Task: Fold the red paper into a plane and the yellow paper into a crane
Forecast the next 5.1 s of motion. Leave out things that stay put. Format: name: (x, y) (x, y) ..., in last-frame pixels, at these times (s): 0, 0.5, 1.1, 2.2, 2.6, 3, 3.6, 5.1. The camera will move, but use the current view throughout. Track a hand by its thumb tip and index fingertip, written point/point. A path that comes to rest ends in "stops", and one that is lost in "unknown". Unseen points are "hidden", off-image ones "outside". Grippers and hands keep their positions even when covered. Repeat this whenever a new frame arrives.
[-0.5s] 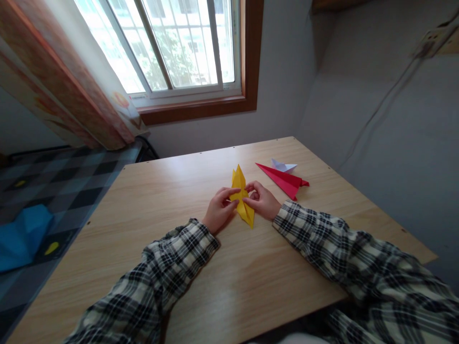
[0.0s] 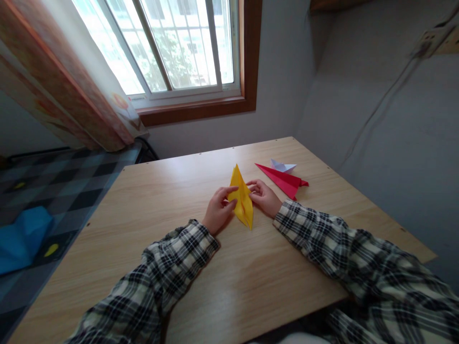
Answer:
yellow origami paper: (240, 197) (239, 195) (240, 202) (240, 202) (241, 205) (242, 206) (240, 202) (240, 198)
left hand: (237, 200)/(239, 189) (237, 197)/(232, 192) (235, 196)/(233, 194) (239, 199)/(239, 204) (241, 202)/(241, 209) (243, 203)/(239, 212) (237, 201)/(241, 206) (237, 198)/(238, 205)
right hand: (245, 196)/(246, 186) (245, 197)/(247, 192) (244, 197)/(243, 195) (242, 200)/(243, 197) (239, 203)/(242, 198) (239, 206)/(244, 202) (242, 203)/(237, 200) (243, 196)/(247, 193)

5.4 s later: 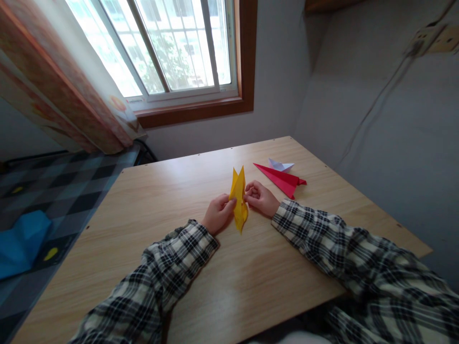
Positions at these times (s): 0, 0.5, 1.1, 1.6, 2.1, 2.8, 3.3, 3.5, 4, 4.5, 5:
yellow origami paper: (239, 199) (238, 197) (241, 193) (245, 192) (244, 187) (240, 188) (230, 183) (233, 185) (236, 191) (236, 188) (236, 199)
left hand: (236, 199)/(238, 205) (234, 197)/(238, 201) (229, 192)/(237, 188) (237, 198)/(237, 197) (223, 189)/(224, 192) (228, 192)/(221, 184) (208, 185)/(211, 194) (209, 187)/(210, 196) (210, 188)/(211, 190) (211, 182)/(218, 187) (211, 184)/(216, 182)
right hand: (242, 197)/(247, 192) (243, 197)/(244, 190) (246, 190)/(246, 190) (250, 187)/(248, 183) (253, 182)/(250, 181) (255, 178)/(252, 178) (256, 176)/(253, 180) (258, 173)/(247, 177) (252, 192)/(248, 181) (259, 174)/(252, 177) (255, 179)/(251, 187)

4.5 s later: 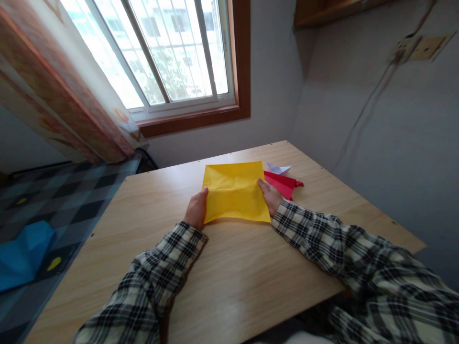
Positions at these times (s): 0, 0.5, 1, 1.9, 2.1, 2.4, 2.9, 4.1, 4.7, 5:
yellow origami paper: (235, 192) (234, 202) (232, 205) (221, 189) (221, 192) (220, 195) (193, 190) (186, 191) stops
red paper plane: (282, 183) (282, 183) (282, 183) (282, 183) (282, 183) (282, 183) (282, 183) (273, 178) (242, 197) (239, 201)
left hand: (210, 187)/(217, 191) (210, 189)/(215, 187) (203, 187)/(210, 187) (198, 185)/(201, 187) (198, 185)/(202, 188) (198, 187)/(200, 190) (171, 195)/(158, 187) (194, 195)/(189, 184) (235, 207)/(236, 202) (228, 201)/(238, 198)
right hand: (256, 178)/(250, 181) (252, 183)/(249, 191) (254, 182)/(247, 188) (244, 200)/(241, 196) (244, 202)/(240, 198) (243, 203)/(241, 205) (245, 200)/(247, 205) (275, 178)/(276, 173) (253, 195)/(256, 198) (245, 200)/(245, 205)

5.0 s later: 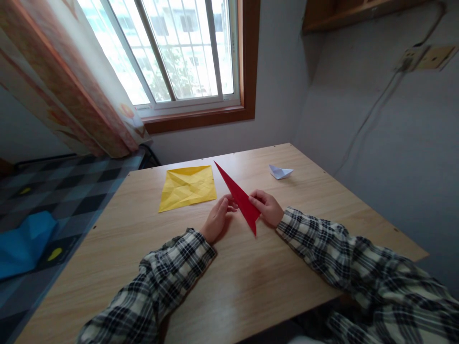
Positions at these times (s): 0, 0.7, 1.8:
left hand: (230, 199)/(240, 197) (236, 209)/(239, 195) (237, 215)/(242, 197)
right hand: (248, 199)/(247, 204) (249, 196)/(243, 196) (258, 193)/(256, 183)

